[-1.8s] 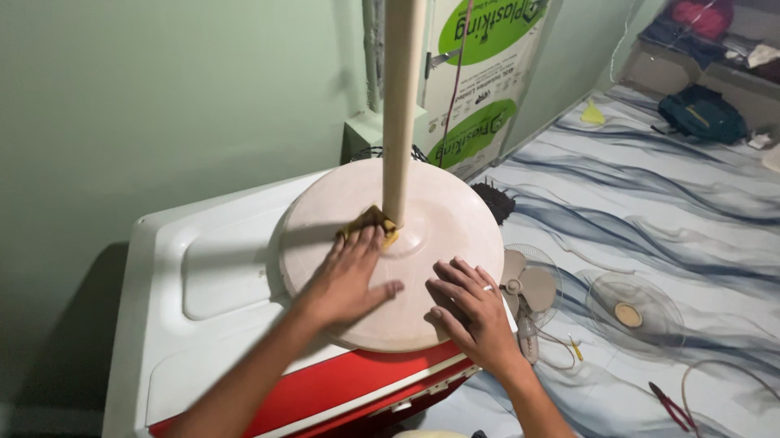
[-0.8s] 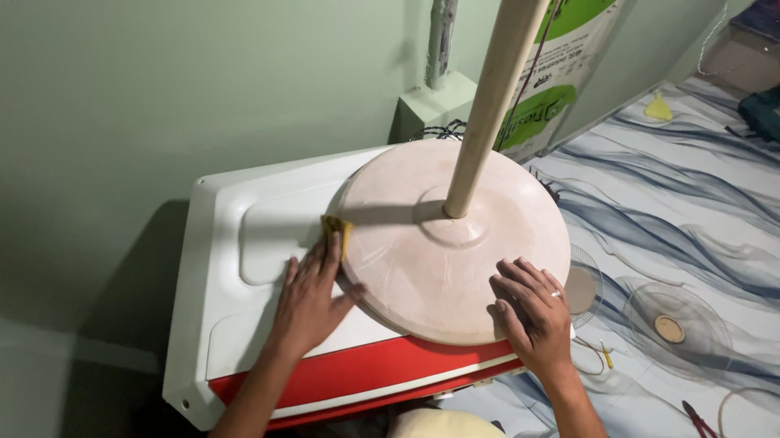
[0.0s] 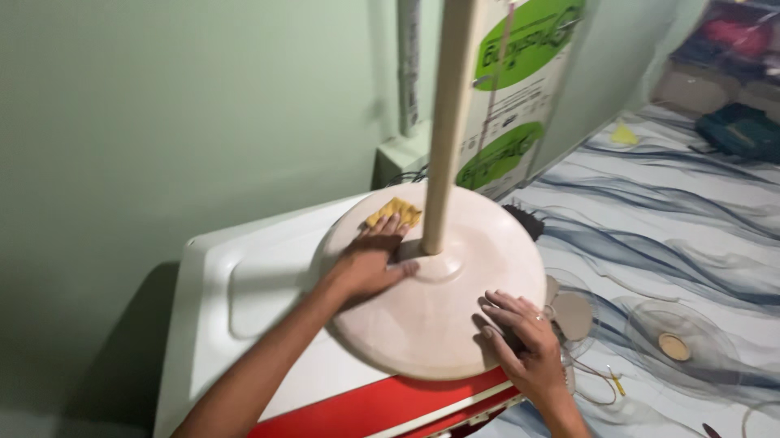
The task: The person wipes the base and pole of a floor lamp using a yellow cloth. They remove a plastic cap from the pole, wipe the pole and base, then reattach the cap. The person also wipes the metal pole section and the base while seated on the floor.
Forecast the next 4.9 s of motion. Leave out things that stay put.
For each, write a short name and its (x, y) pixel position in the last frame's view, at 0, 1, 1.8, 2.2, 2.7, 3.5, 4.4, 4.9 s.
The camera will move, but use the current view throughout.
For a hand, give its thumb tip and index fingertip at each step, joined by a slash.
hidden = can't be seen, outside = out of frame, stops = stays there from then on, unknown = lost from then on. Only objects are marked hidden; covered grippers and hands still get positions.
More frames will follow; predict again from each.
yellow cloth: (394, 214) (340, 224) (502, 248) (440, 206) (465, 57) (437, 182) (446, 33) (446, 72)
left hand: (409, 265)/(399, 223) (496, 329)/(469, 302) (483, 321)/(462, 306) (437, 234)/(412, 201) (436, 235)/(425, 227) (425, 239)/(425, 228) (426, 239)/(422, 228) (421, 235)/(420, 221)
right hand: (492, 328)/(489, 307) (352, 230)/(333, 229) (533, 256)/(505, 253) (445, 216)/(430, 200) (470, 109)/(481, 59) (444, 194)/(443, 193) (433, 80)/(420, 68) (455, 123)/(429, 104)

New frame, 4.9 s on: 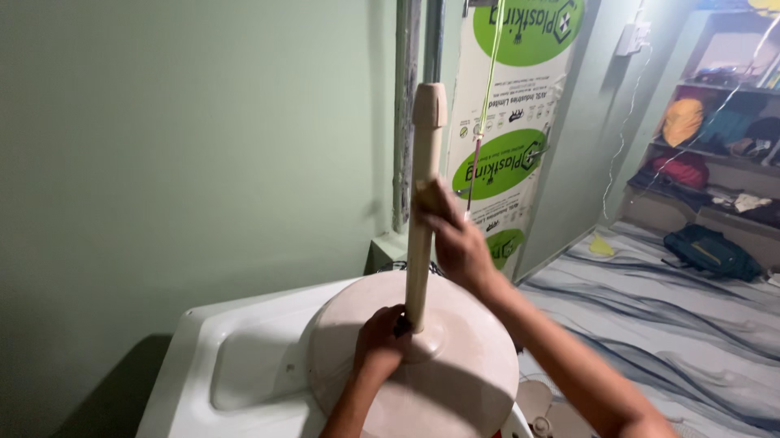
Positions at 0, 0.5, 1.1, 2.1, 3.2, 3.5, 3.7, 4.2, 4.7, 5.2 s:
yellow cloth: (427, 190) (431, 313) (409, 299) (442, 344) (439, 288) (429, 232) (396, 262) (397, 284) (395, 279) (390, 288)
beige plastic cap: (430, 106) (430, 106) (430, 106) (430, 106) (430, 106) (430, 106) (430, 106) (437, 106) (446, 105) (449, 107)
left hand: (407, 327)/(406, 314) (413, 332)/(402, 309) (407, 328)/(399, 278) (421, 359)/(436, 343) (431, 312)/(410, 295) (421, 314)/(410, 301) (390, 287)/(391, 255) (417, 116)/(427, 103) (459, 107)/(463, 116) (469, 113)/(462, 124)
right hand: (434, 228)/(413, 212) (433, 329)/(422, 306) (423, 308)/(408, 294) (454, 368)/(447, 335) (450, 294)/(439, 278) (422, 258)/(419, 225) (401, 278)/(397, 250) (389, 275)/(386, 266) (389, 272)/(386, 265) (392, 283)/(388, 275)

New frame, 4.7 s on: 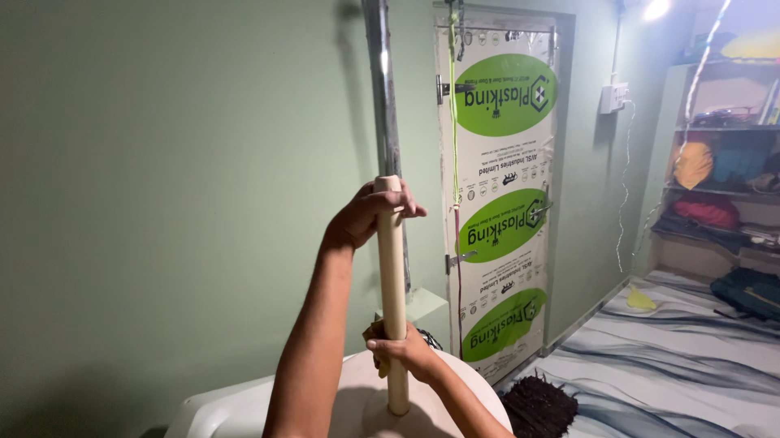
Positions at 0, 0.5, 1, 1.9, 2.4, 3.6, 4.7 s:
left hand: (402, 195)/(412, 199) (411, 198)/(409, 206) (409, 190)/(393, 187) (381, 204)/(395, 199) (384, 200)/(395, 192) (398, 202)/(386, 187) (365, 197)/(389, 192)

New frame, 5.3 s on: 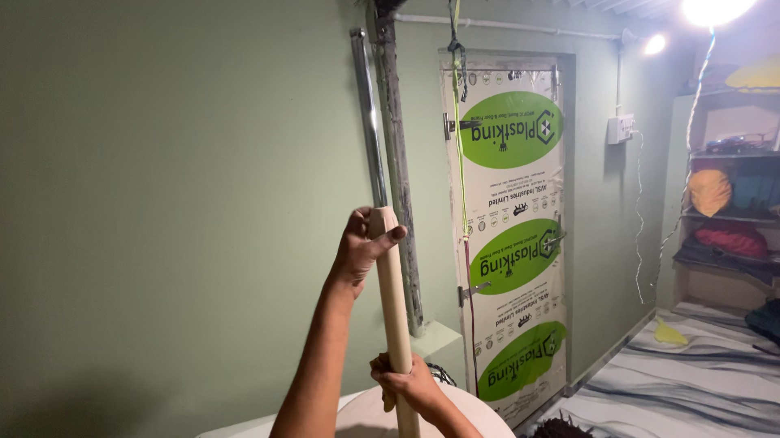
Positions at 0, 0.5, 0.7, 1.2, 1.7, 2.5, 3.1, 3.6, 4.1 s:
beige plastic cap: (383, 225) (389, 221) (390, 221) (383, 222) (387, 221) (383, 221) (390, 221) (379, 190) (379, 139)
left hand: (402, 228)/(382, 210) (392, 225)/(383, 202) (393, 228)/(401, 220) (400, 227)/(378, 208) (395, 227)/(378, 202) (404, 226)/(369, 193) (385, 223)/(401, 217) (395, 193)/(377, 181) (383, 141)/(377, 132)

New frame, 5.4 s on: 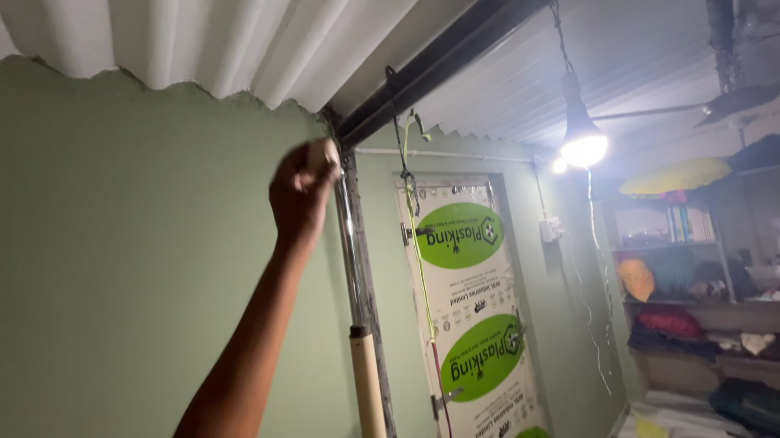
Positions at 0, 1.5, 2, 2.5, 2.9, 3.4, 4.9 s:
beige plastic cap: (322, 156) outside outside outside outside outside outside
left hand: (334, 166)/(312, 142) outside outside outside outside outside outside
right hand: (346, 437)/(358, 411) outside outside outside outside outside outside

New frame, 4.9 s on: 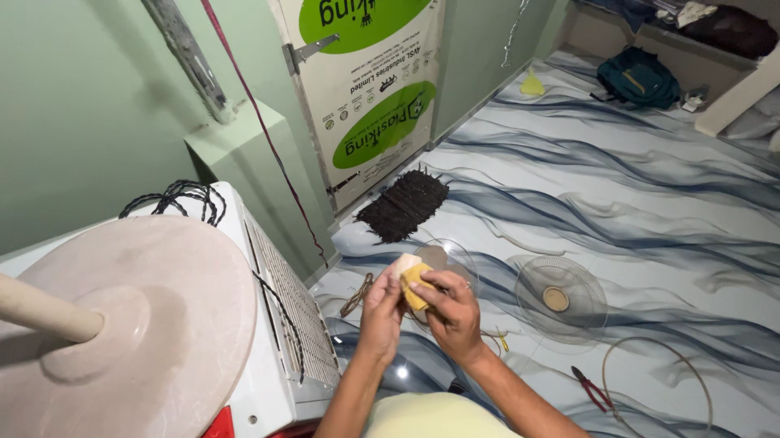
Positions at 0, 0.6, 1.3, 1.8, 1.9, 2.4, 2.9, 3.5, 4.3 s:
yellow cloth: (417, 287) (404, 269) (407, 258) (413, 246) (411, 262) (413, 258) (404, 266) (416, 268) (419, 258)
beige plastic cap: (403, 268) (391, 276) (397, 246) (397, 242) (394, 242) (400, 240) (390, 238) (408, 247) (404, 236)
left hand: (390, 276)/(404, 261) (381, 263)/(399, 254) (379, 249)/(401, 241) (388, 243)/(402, 235) (384, 243)/(399, 235) (388, 243)/(400, 231) (372, 239)/(380, 225) (392, 251)/(398, 238) (397, 241)/(398, 227)
right hand: (432, 300)/(416, 283) (431, 279)/(406, 266) (426, 274)/(408, 252) (435, 261)/(414, 237) (431, 271)/(412, 250) (430, 271)/(413, 251) (431, 278)/(409, 260) (429, 280)/(415, 269) (436, 269)/(419, 251)

